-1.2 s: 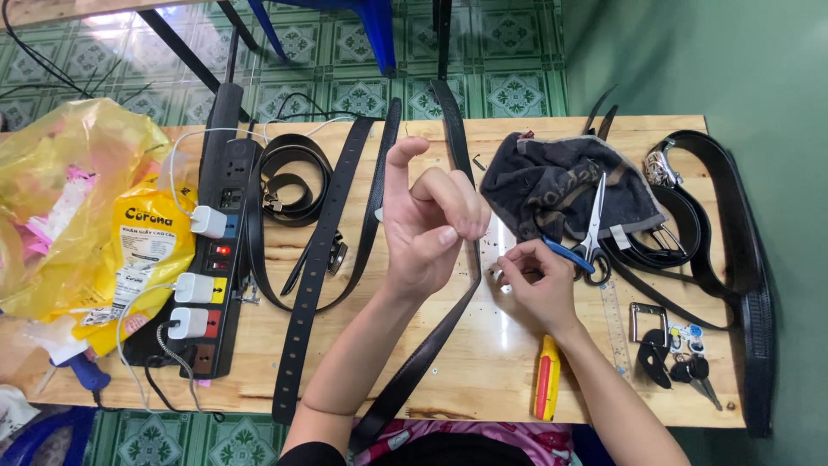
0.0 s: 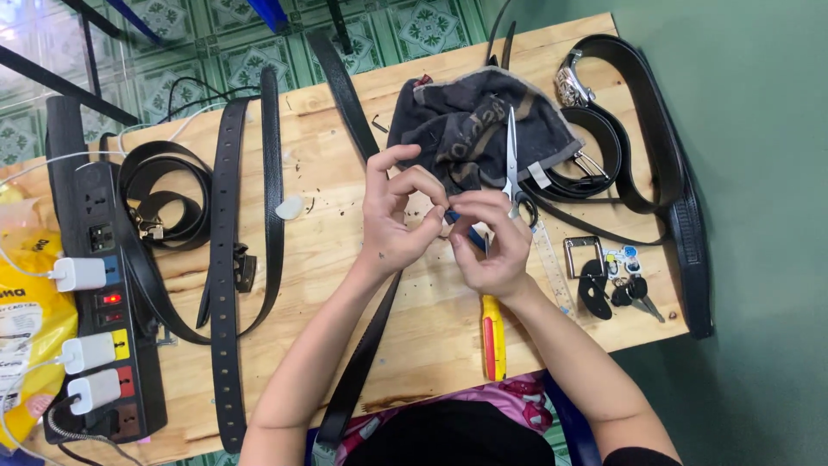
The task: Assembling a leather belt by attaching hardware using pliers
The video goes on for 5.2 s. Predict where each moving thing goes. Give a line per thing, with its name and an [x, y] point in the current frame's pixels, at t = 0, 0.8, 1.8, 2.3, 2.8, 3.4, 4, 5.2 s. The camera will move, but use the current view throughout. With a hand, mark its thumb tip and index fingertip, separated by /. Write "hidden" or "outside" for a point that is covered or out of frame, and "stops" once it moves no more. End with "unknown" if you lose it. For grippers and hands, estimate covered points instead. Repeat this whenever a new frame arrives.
small white piece: [446, 229] [445, 227] [421, 238] [414, 246] [406, 254] [402, 256] [407, 257] [401, 253]
left hand: [442, 204]/[416, 150] [444, 207]/[411, 147] [403, 244]/[342, 137] [387, 266]/[312, 147] [376, 283]/[303, 154] [370, 292]/[297, 157] [378, 291]/[304, 164] [372, 261]/[275, 167]
right hand: [451, 231]/[454, 209] [452, 233]/[451, 217] [433, 232]/[430, 231] [428, 237]/[424, 236] [423, 238]/[418, 237] [421, 239]/[416, 238] [422, 240]/[419, 241] [420, 237]/[412, 238]

